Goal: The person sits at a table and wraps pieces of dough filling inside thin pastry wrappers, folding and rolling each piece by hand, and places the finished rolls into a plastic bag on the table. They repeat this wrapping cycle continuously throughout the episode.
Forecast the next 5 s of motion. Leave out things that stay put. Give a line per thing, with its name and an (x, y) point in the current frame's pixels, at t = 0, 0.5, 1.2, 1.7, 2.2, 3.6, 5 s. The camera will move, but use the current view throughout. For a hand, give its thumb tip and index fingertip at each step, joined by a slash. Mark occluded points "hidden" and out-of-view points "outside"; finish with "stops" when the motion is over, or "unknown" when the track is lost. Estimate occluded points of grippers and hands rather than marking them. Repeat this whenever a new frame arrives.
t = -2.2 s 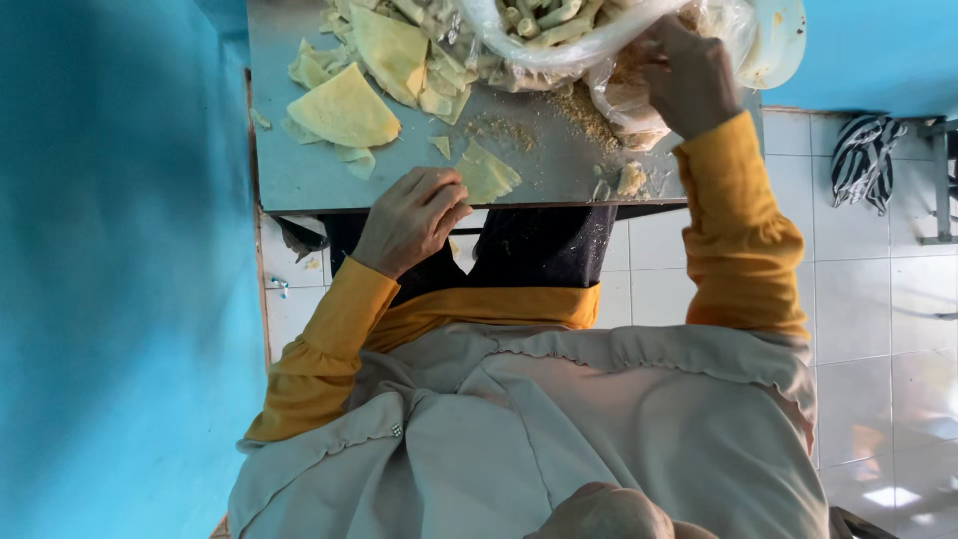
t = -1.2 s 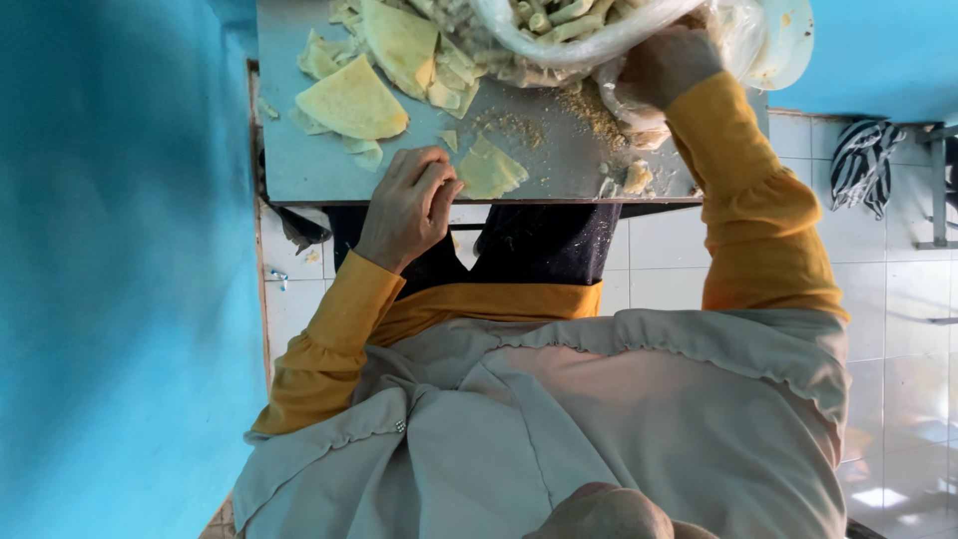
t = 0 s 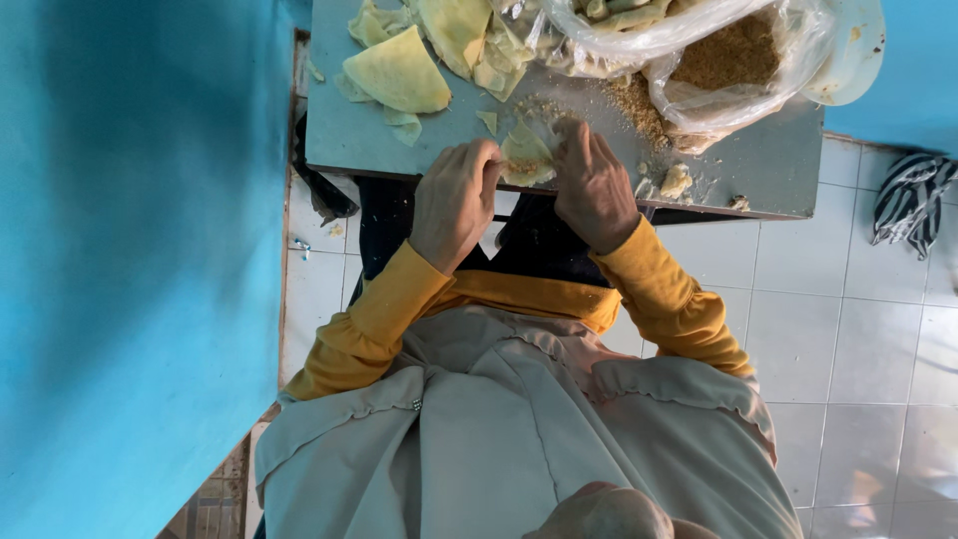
pale yellow triangular pastry wrapper: hidden hidden hidden hidden hidden (395, 69) (578, 78)
left hand: (500, 167)/(492, 160) (503, 193)/(517, 168) (506, 182)/(513, 162) (505, 157)/(505, 146) (501, 169)/(509, 151) (355, 85)/(362, 47) (382, 84)/(387, 55)
right hand: (565, 160)/(567, 126) (553, 169)/(550, 120) (539, 172)/(545, 121) (536, 146)/(553, 98) (538, 155)/(541, 99) (420, 86)/(427, 6) (628, 74)/(694, 19)

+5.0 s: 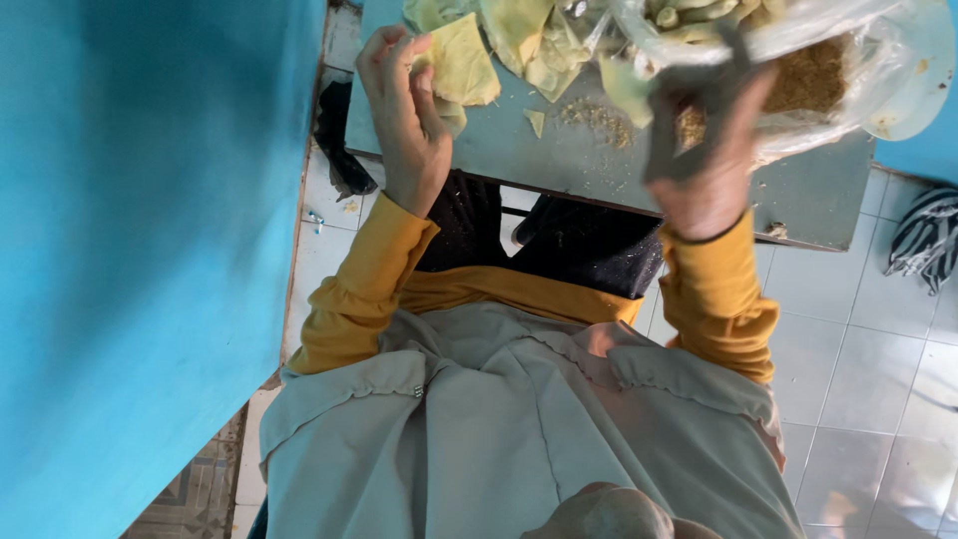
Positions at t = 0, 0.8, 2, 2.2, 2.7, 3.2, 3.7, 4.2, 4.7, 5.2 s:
pale yellow triangular pastry wrapper: (626, 87) (559, 149) (567, 159) (566, 157) (548, 155) (582, 133) (703, 111) (561, 148) (575, 170) (575, 170)
pale yellow triangular pastry wrapper: hidden hidden hidden hidden hidden (564, 160) (571, 150) (489, 130) (465, 117) (465, 117)
left hand: (418, 72)/(427, 42) (535, 189)/(529, 182) (522, 168)/(529, 165) (516, 172)/(527, 169) (525, 171)/(529, 166) (540, 179)/(540, 176) (545, 165)/(546, 167) (481, 120)/(497, 110) (531, 198)/(532, 185) (533, 196)/(536, 189)
right hand: (674, 86)/(761, 41) (574, 186)/(555, 173) (697, 257)/(679, 215) (705, 260)/(676, 228) (556, 159)/(558, 124) (613, 118)/(629, 94) (730, 100)/(777, 76) (575, 165)/(582, 156) (693, 246)/(681, 210) (669, 215)/(642, 190)

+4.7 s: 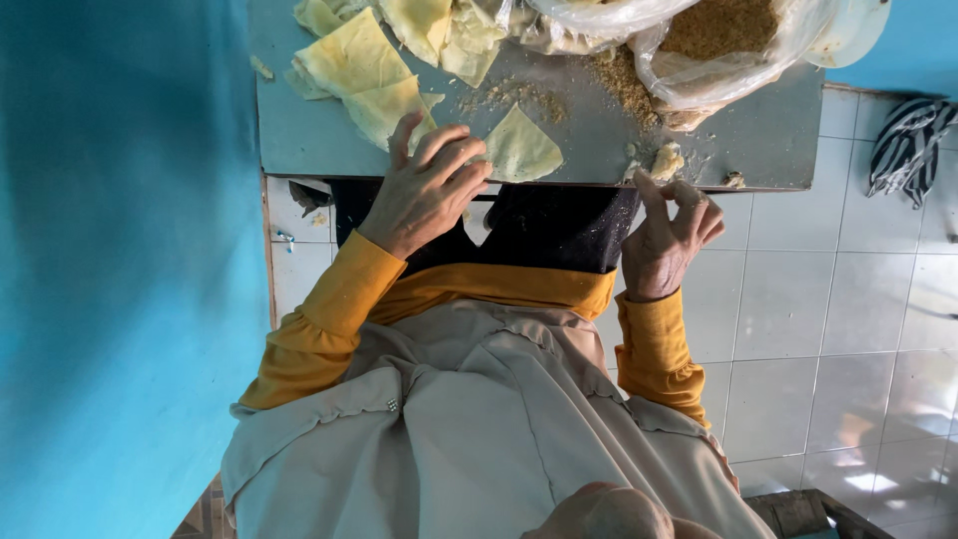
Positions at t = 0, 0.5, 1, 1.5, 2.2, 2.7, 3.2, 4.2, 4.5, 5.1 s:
right hand: (656, 208)/(636, 173) (625, 181)/(591, 160) (528, 162)/(514, 116) (571, 129)/(531, 107) (533, 168)/(517, 116) (567, 123)/(524, 105) (551, 156)/(520, 115) (549, 178)/(524, 166) (549, 170)/(543, 154) (569, 201)/(547, 176)

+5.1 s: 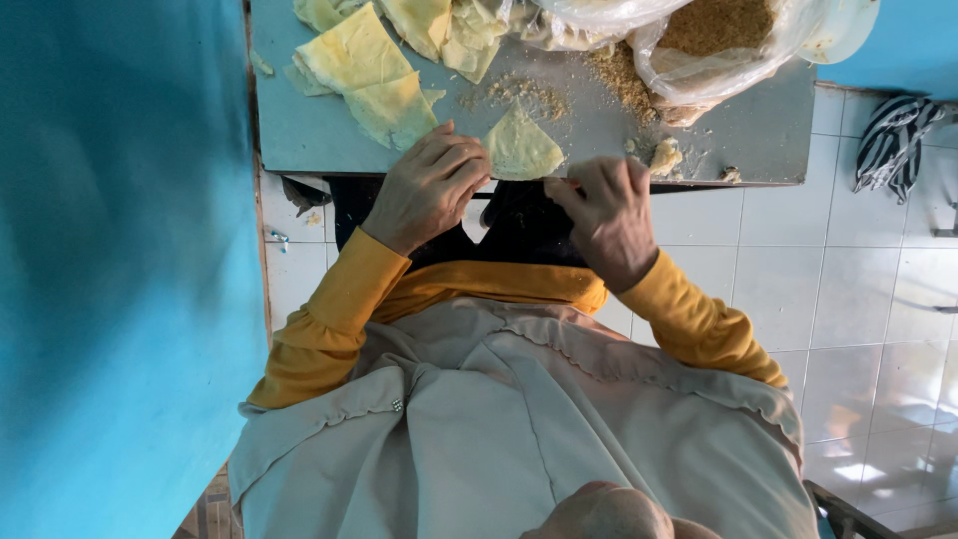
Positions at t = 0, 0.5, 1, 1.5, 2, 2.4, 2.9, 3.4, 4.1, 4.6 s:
left hand: (485, 175)/(484, 169) (483, 174)/(481, 166) (481, 171)/(479, 167) (479, 173)/(480, 167) (478, 174)/(479, 168) (480, 172)/(478, 165) (481, 172)/(477, 163) (477, 158)/(460, 151) (482, 148)/(468, 143) (502, 178)/(510, 151)
right hand: (572, 197)/(551, 173) (675, 142)/(648, 134) (763, 106)/(825, 47) (748, 70)/(798, 6) (733, 99)/(773, 43) (763, 61)/(815, 4) (707, 27)/outside (649, 70)/outside (549, 135)/(566, 73) (564, 138)/(564, 65)

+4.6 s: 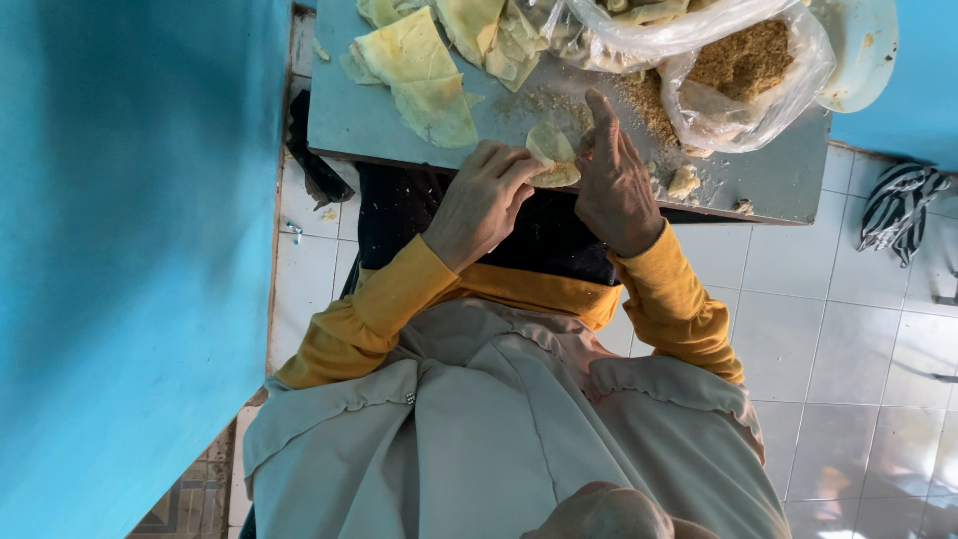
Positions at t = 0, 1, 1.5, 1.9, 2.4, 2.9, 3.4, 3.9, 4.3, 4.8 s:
pale yellow triangular pastry wrapper: (552, 157) (548, 158) (548, 147) (551, 145) (544, 145) (546, 132) (546, 148) (549, 123) (552, 103) hidden
left hand: (527, 190)/(539, 165) (529, 187)/(536, 175) (528, 177)/(541, 156) (542, 164)/(536, 151) (524, 170)/(528, 157) (523, 166)/(528, 147) (528, 190)/(521, 157) (554, 151)/(545, 101) (426, 86)/(437, 50) (445, 91)/(433, 94)
right hand: (589, 159)/(598, 90) (570, 176)/(579, 124) (557, 154)/(551, 96) (563, 152)/(560, 97) (565, 168)/(570, 123) (560, 157)/(566, 107) (578, 179)/(571, 132) (599, 141)/(571, 87) (563, 90)/(570, 53) (502, 146)/(501, 96)

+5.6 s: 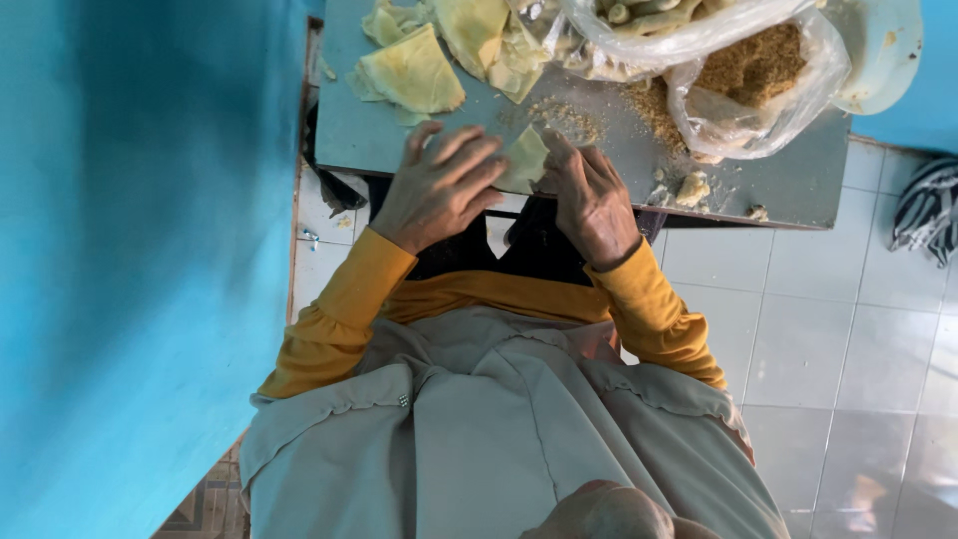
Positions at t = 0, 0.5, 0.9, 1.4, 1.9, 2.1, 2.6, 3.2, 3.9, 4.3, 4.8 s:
pale yellow triangular pastry wrapper: (521, 160) (551, 166) (553, 165) (545, 165) (548, 165) (542, 164) (541, 165) (547, 167) (546, 165) (536, 163) (542, 169)
left hand: (504, 198)/(500, 165) (510, 193)/(522, 175) (505, 190)/(528, 175) (506, 191)/(528, 178) (509, 190)/(530, 177) (512, 191)/(529, 177) (518, 192)/(519, 181) (515, 192)/(516, 183) (515, 194)/(512, 185) (516, 193)/(510, 185) (511, 183)/(516, 179)
right hand: (552, 173)/(550, 136) (687, 240)/(672, 195) (668, 238)/(640, 211) (579, 174)/(536, 138) (567, 129)/(555, 123) (568, 134)/(561, 120) (605, 97)/(591, 71) (751, 68)/(757, 73) (682, 105)/(697, 92) (553, 185)/(535, 162) (584, 164)/(582, 130)

